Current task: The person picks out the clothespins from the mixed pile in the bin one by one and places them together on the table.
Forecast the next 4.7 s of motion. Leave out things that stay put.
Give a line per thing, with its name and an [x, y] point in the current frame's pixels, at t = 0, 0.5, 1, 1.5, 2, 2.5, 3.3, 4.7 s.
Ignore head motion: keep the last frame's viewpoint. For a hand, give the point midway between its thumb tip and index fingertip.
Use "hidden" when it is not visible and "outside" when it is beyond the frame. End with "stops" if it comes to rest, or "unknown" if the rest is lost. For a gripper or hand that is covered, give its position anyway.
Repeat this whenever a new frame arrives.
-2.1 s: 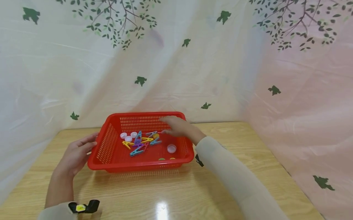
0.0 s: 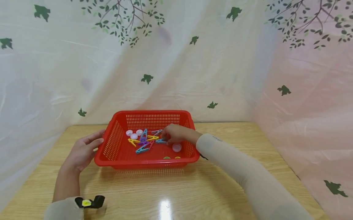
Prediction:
light blue clothespin: [161, 141] [161, 142] [161, 141] [159, 137] [158, 133] [161, 126] [184, 115] [209, 127]
right hand: [164, 142] [164, 142] [164, 142] [163, 139] [162, 135] [165, 128] [186, 118] [210, 131]

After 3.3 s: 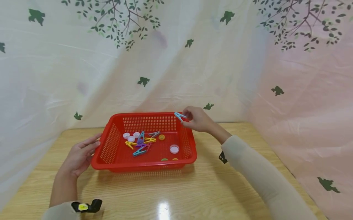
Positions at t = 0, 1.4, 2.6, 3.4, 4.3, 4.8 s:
light blue clothespin: [180, 117] [205, 128] [205, 134] stops
right hand: [183, 120] [206, 132] [207, 140] [208, 131] [182, 105] [163, 103]

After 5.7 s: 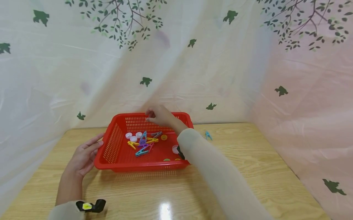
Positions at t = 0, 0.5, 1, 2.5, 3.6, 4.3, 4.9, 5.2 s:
turquoise clothespin: [142, 152] [142, 152] [142, 152] [142, 152] [143, 148] [139, 143] [145, 124] [151, 115]
right hand: [146, 118] [144, 129] [143, 138] [143, 152] [144, 148] [142, 144] [149, 125] [156, 117]

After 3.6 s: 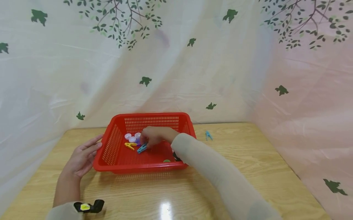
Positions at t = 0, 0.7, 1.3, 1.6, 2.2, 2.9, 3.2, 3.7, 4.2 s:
turquoise clothespin: [142, 149] [139, 143] [144, 124] [151, 115] [174, 107] [196, 108] [202, 111] [210, 120] [216, 127]
right hand: [144, 148] [142, 144] [148, 125] [155, 117] [178, 110] [199, 111] [205, 114] [213, 123] [219, 129]

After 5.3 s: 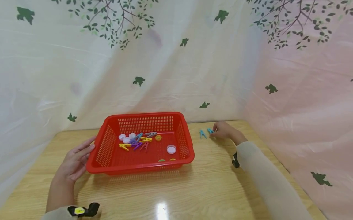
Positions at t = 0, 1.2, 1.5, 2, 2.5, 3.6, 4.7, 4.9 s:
right hand: [212, 134] [210, 124] [204, 116] [185, 106] [166, 103] [142, 122] [145, 135] [146, 137]

